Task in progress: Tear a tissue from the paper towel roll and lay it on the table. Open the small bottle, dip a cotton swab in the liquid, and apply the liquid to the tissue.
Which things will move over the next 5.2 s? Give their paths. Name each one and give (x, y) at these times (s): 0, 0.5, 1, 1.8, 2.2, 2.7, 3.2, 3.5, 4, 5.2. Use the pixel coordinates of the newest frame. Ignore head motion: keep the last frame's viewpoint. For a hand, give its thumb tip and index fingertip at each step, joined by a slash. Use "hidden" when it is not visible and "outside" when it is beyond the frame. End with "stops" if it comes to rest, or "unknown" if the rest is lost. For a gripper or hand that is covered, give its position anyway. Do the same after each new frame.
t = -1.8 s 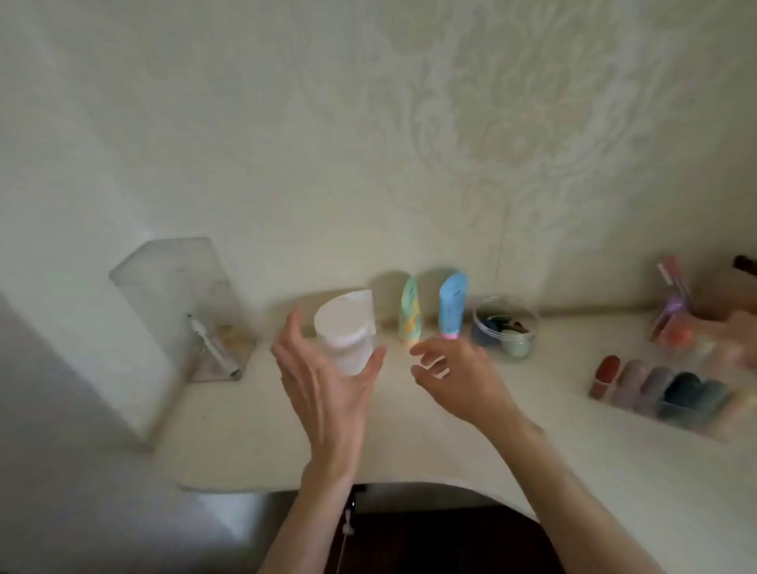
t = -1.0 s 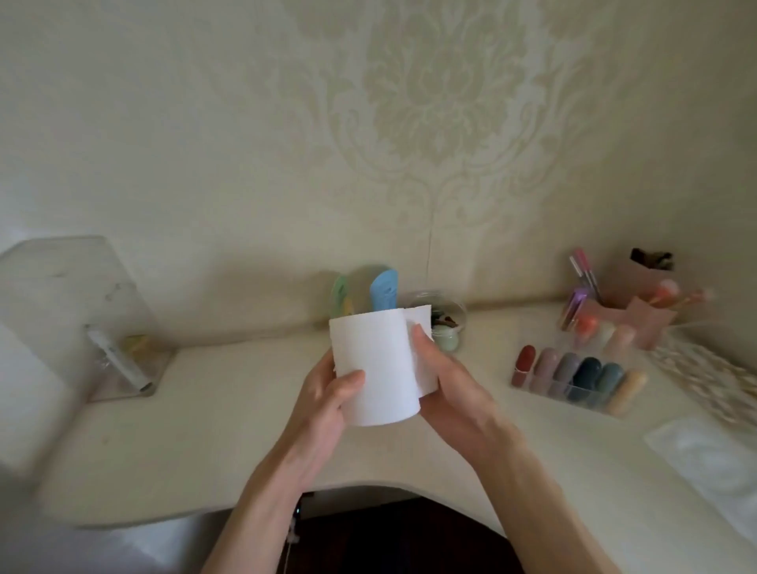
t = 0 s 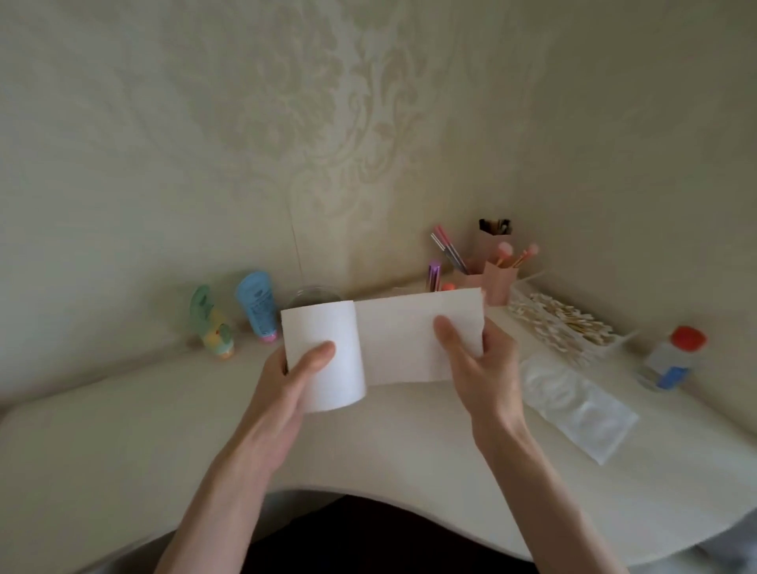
white paper towel roll: (324, 356) (323, 366) (288, 352) (281, 369) (187, 389) (128, 380) stops
white tissue sheet: (420, 338) (415, 354) (499, 339) (408, 401) (423, 409) stops
small clear bottle: (668, 365) (668, 365) (668, 365) (668, 365) (668, 365) (668, 365) (668, 365) (668, 365) (668, 365) (492, 381)
red bottle cap: (688, 338) (688, 338) (688, 338) (688, 338) (688, 338) (688, 338) (688, 338) (688, 338) (688, 338) (519, 357)
left hand: (333, 352)/(332, 331) (344, 356)/(334, 335) (322, 333)/(287, 322) (318, 371)/(274, 333) (224, 385)/(164, 364) (167, 381)/(86, 349) (206, 374)/(161, 342) (366, 373)/(351, 338) (438, 419)/(454, 409) (525, 403)/(503, 351)
right hand: (442, 311)/(448, 300) (437, 322)/(440, 318) (523, 322)/(524, 329) (421, 404)/(423, 405) (397, 399)/(401, 394) (344, 400)/(341, 388) (351, 387)/(350, 379) (422, 378)/(415, 365) (515, 358)/(507, 345) (504, 369)/(501, 342)

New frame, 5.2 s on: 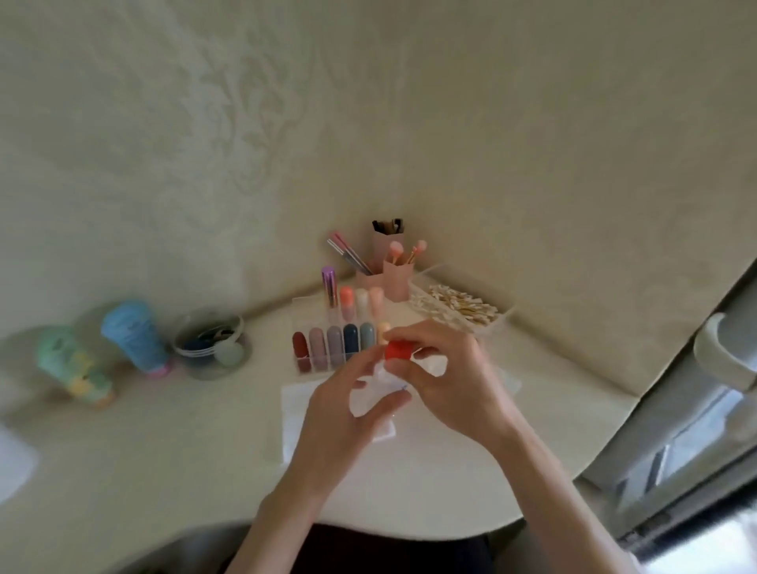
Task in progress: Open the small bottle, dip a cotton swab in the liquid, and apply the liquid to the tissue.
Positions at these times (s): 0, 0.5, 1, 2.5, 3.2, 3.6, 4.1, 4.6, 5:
small clear bottle: (388, 376) (275, 418) (258, 416) (237, 411) (247, 406) (287, 373) (354, 365) (353, 368) (279, 383)
red bottle cap: (400, 350) (284, 391) (262, 386) (295, 424) stops
cotton swab: hidden hidden hidden hidden hidden hidden hidden (450, 290) (328, 311)
left hand: (410, 393)/(390, 347) (304, 428)/(288, 388) (282, 426)/(268, 384) (256, 424)/(238, 390) (264, 420)/(250, 385) (305, 387)/(289, 354) (375, 380)/(360, 347) (372, 385)/(359, 351) (304, 396)/(280, 362)
right hand: (391, 363)/(385, 339) (271, 399)/(302, 390) (242, 397)/(269, 379) (281, 434)/(289, 413) (429, 310)/(423, 292) (460, 303)/(457, 298) (457, 313)/(452, 314) (449, 290)/(446, 289) (331, 315)/(319, 306)

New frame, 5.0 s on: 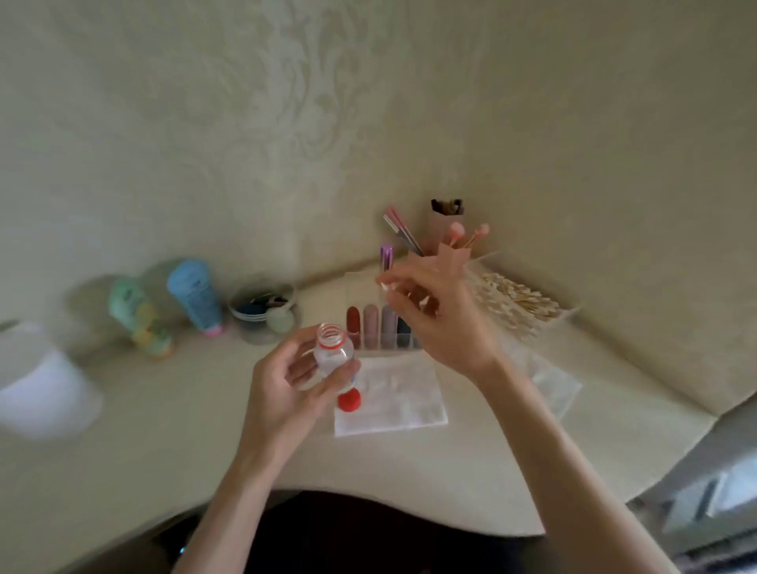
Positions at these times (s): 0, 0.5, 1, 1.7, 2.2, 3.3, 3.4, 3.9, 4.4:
small clear bottle: (335, 356) (254, 379) stops
cotton swab: (390, 288) (302, 329) (307, 335) (282, 347) (285, 354) (283, 364) (283, 363) (282, 361) (276, 357)
left hand: (363, 372)/(339, 335) (281, 391)/(258, 347) (281, 396)/(253, 346) (280, 396)/(257, 365) stops
right hand: (393, 293)/(382, 282) (309, 334)/(298, 326) (307, 326)/(309, 329) (297, 333)/(296, 338) (295, 342)/(290, 342) (288, 358)/(292, 361) (288, 351)/(294, 355) (300, 346)/(286, 350) (286, 342)/(285, 343)

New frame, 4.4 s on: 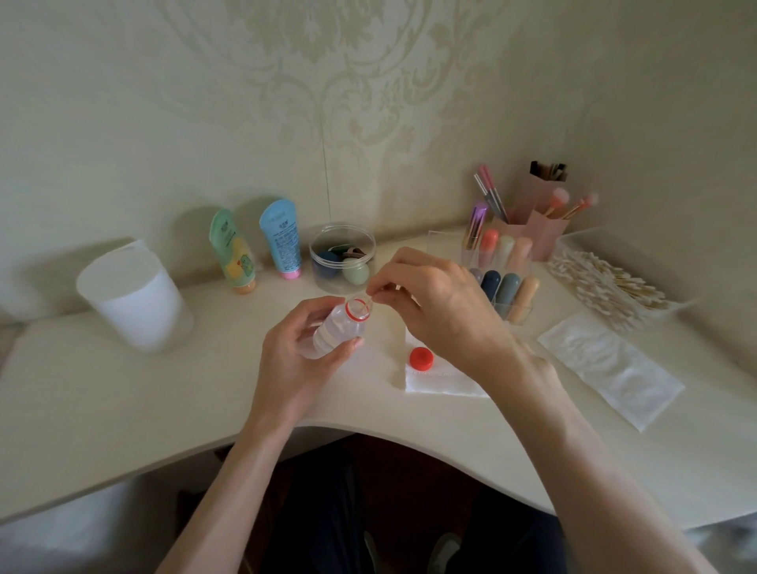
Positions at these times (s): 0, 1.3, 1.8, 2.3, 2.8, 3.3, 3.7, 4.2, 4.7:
small clear bottle: (337, 328) (346, 329) (352, 327) (358, 325) (360, 325) (359, 325) (361, 324) (358, 323) (365, 321)
cotton swab: (364, 304) (378, 289) (383, 287) (389, 286) (389, 288) (390, 287) (394, 283) (392, 284) (405, 289)
left hand: (359, 341)/(346, 306) (366, 346)/(347, 309) (371, 343)/(354, 306) (377, 344)/(361, 307) (379, 342)/(362, 305) (380, 342)/(361, 306) (379, 340)/(362, 305) (376, 340)/(360, 305) (383, 340)/(366, 304)
right hand: (376, 291)/(374, 291) (407, 263)/(404, 269) (412, 261)/(410, 266) (423, 260)/(420, 267) (415, 267)/(413, 275) (411, 263)/(418, 272) (423, 259)/(427, 268) (416, 264)/(424, 274) (437, 279)/(436, 284)

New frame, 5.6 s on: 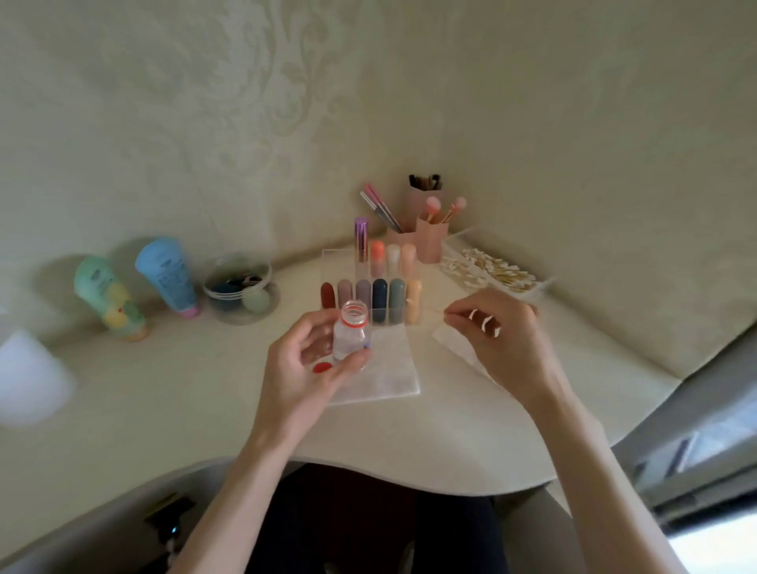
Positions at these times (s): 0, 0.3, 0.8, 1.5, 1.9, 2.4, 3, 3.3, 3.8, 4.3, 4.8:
small clear bottle: (351, 334) (395, 336) (414, 338) (293, 343) (259, 356) (258, 363) (263, 358) stops
red bottle cap: (322, 368) (322, 368) (322, 368) (322, 368) (320, 363) (268, 336) (277, 329) stops
cotton swab: (440, 312) (490, 331) (494, 340) stops
left hand: (369, 359)/(350, 320) (412, 361)/(395, 324) (431, 359)/(414, 321) (313, 362)/(288, 321) (279, 373)/(257, 336) (281, 375)/(264, 339) (284, 371)/(267, 332) (286, 372)/(273, 334) (288, 371)/(274, 331) (287, 368)/(273, 324) (288, 370)/(274, 332)
right hand: (451, 320)/(448, 316) (506, 341)/(500, 337) (509, 348)/(502, 345) (326, 368)/(336, 344) (312, 365)/(315, 350) (282, 340)/(260, 323) (285, 337)/(261, 324) (248, 334)/(286, 330) (276, 339)/(276, 331) (263, 351)/(251, 311) (284, 334)/(269, 317)

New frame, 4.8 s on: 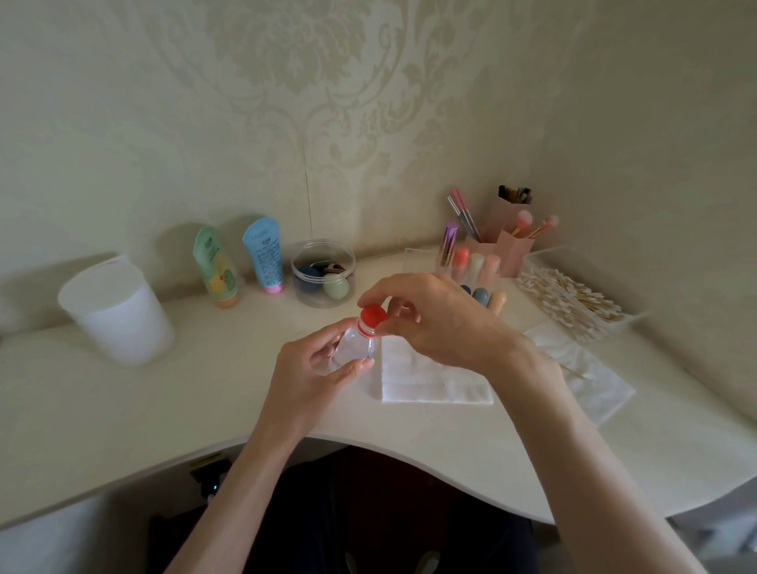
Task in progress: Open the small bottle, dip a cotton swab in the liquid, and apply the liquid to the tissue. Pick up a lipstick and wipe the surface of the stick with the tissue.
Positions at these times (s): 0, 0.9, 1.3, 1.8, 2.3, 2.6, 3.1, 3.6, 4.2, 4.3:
small clear bottle: (354, 343) (365, 339) (384, 336) (501, 333) (686, 339) (679, 339) stops
red bottle cap: (373, 318) (387, 314) (408, 308) (533, 303) (713, 310) (702, 311) (697, 316) stops
peach lipstick: (496, 304) (496, 304) (496, 304) (496, 304) (496, 304) (496, 304) (496, 304) (503, 295) (433, 335) (429, 330)
peach lipstick cap: (497, 299) (497, 299) (497, 299) (497, 299) (497, 299) (497, 299) (497, 299) (508, 283) (408, 321) (405, 320)
left hand: (370, 360)/(370, 321) (385, 354)/(379, 311) (407, 355)/(393, 308) (530, 361)/(501, 301) (585, 375)/(596, 356) (569, 370)/(583, 350) (490, 353)/(501, 332) (396, 345)/(406, 325) (418, 315)/(416, 312) (412, 314)/(412, 311)
right hand: (375, 325)/(362, 306) (391, 323)/(381, 306) (403, 312)/(404, 304) (529, 307)/(526, 301) (704, 317)/(706, 313) (694, 309)/(699, 312) (555, 297)/(563, 272) (507, 281)/(509, 279) (423, 349)/(422, 304) (424, 346)/(425, 318)

